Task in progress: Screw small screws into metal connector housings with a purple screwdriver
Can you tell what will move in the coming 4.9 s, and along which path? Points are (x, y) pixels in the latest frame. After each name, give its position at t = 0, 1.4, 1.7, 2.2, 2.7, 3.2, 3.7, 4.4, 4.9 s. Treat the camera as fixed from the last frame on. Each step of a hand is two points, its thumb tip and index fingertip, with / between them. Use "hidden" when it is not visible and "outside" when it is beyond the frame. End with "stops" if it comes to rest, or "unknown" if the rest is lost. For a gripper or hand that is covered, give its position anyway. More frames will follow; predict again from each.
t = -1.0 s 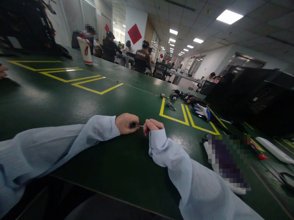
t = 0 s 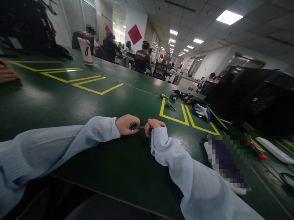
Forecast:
purple screwdriver: (147, 127) (150, 125) (149, 129) (145, 121) (154, 115) (190, 112) (157, 114) (142, 120) (147, 122)
metal connector housing: (133, 126) (131, 119) (131, 118) (136, 125) (147, 115) (180, 115) (178, 115) (178, 115) (175, 113)
left hand: (139, 130)/(136, 130) (142, 124)/(135, 122) (142, 124)/(135, 122) (140, 133)/(139, 124) (141, 126)/(143, 113) (138, 122)/(139, 116) (138, 123)/(142, 119) stops
right hand: (148, 119)/(148, 130) (151, 121)/(149, 130) (143, 127)/(141, 134) (138, 123)/(137, 125) (149, 118)/(150, 120) (180, 115)/(181, 114) (154, 114)/(153, 114) (139, 127)/(136, 125) (172, 114)/(171, 113)

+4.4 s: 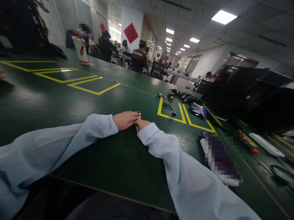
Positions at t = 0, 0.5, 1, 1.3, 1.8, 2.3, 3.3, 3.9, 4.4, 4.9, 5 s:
purple screwdriver: (140, 120) (145, 122) (150, 124) (154, 126) (155, 136) (154, 136) (166, 140) (160, 142) (162, 143) (156, 142) (156, 142)
metal connector housing: (173, 114) (171, 113) (159, 120) (146, 127) (144, 137) (143, 138) (144, 130) (143, 125) (143, 127) (144, 131) (144, 131)
left hand: (136, 122)/(142, 119) (135, 123)/(140, 118) (136, 122)/(141, 118) (147, 130)/(151, 122) (144, 145)/(154, 132) (143, 142)/(152, 130) (141, 132)/(147, 126) (142, 124)/(141, 117) (144, 127)/(144, 119) (145, 131)/(146, 122) (145, 131)/(146, 122)
right hand: (137, 126)/(135, 124) (169, 113)/(168, 113) unknown

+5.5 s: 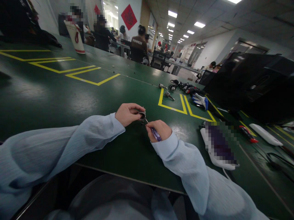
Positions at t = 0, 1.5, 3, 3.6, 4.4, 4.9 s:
purple screwdriver: (152, 130) (161, 125) (162, 125) (165, 126) (154, 126) (152, 128)
right hand: (148, 128)/(145, 129) (153, 120)/(156, 128) (155, 121)/(159, 129) (156, 120)/(160, 129) (149, 124)/(147, 126) (147, 126)/(146, 128)

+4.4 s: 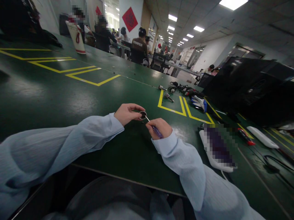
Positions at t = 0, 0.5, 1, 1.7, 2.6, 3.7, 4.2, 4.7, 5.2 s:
purple screwdriver: (153, 127) (151, 130) (151, 130) (157, 124) (154, 127) (148, 131) (148, 130) (148, 114) (142, 107)
metal connector housing: (143, 116) (141, 115) (142, 116) (139, 111) (142, 113) (141, 114) (140, 114) (140, 112) (137, 110)
left hand: (144, 116)/(145, 111) (144, 115)/(145, 111) (144, 115)/(145, 112) (139, 110)/(140, 107) (142, 115)/(143, 109) (142, 115)/(142, 111) (141, 115)/(142, 111) (139, 113)/(141, 107) (137, 107)/(138, 101)
right hand: (148, 125)/(146, 127) (145, 127)/(145, 129) (145, 127)/(145, 129) (151, 120)/(153, 126) (147, 125)/(146, 127) (143, 128)/(142, 130) (144, 129)/(143, 130) (141, 118)/(141, 115) (134, 113)/(136, 109)

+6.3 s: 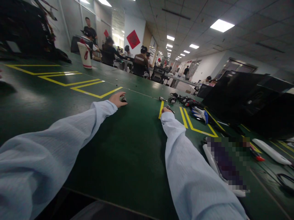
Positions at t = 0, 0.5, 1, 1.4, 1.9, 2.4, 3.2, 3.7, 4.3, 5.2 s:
purple screwdriver: hidden hidden hidden (154, 133) (149, 137) (143, 141) (161, 153) (160, 155) (170, 152) (171, 148)
metal connector housing: (170, 108) (165, 107) (152, 115) (145, 135) (136, 123) (130, 117) (148, 139) (150, 130) (148, 134) (150, 133)
left hand: (126, 104)/(126, 93) (141, 127)/(146, 122) (144, 128)/(146, 120) (146, 139)/(142, 136) (137, 117)/(136, 117) (139, 125)/(140, 115) (143, 138)/(153, 137) (152, 144)/(156, 144) (145, 135)/(153, 136) (150, 140)/(155, 128)
right hand: (160, 111)/(161, 110) (167, 106)/(168, 104) (153, 119)/(153, 118) (152, 138)/(150, 137) (154, 109)/(153, 109) (141, 144)/(139, 145) (158, 155)/(154, 156) (156, 154)/(152, 155) (163, 148)/(159, 149) (166, 142)/(162, 149)

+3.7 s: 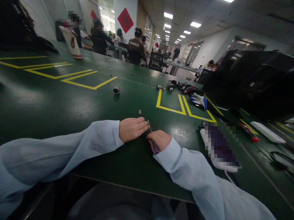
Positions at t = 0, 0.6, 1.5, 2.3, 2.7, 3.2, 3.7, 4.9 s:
purple screwdriver: (153, 139) (162, 136) (163, 132) (154, 136) (153, 137) (152, 138) (156, 135) (159, 137)
metal connector housing: (140, 116) (137, 119) (138, 117) (141, 120) (142, 121) (143, 122) (137, 117) (139, 120)
left hand: (145, 130)/(150, 130) (137, 121)/(146, 123) (142, 126)/(147, 115) (145, 124)/(149, 116) (146, 124)/(150, 116) (147, 123)/(150, 117) (142, 119)/(144, 114) (139, 121)/(146, 117)
right hand: (149, 139)/(146, 141) (154, 132)/(151, 134) (157, 127)/(155, 134) (150, 136)/(147, 137) (149, 136)/(147, 137) (149, 137)/(146, 137) (150, 134)/(149, 138) (152, 136)/(150, 139)

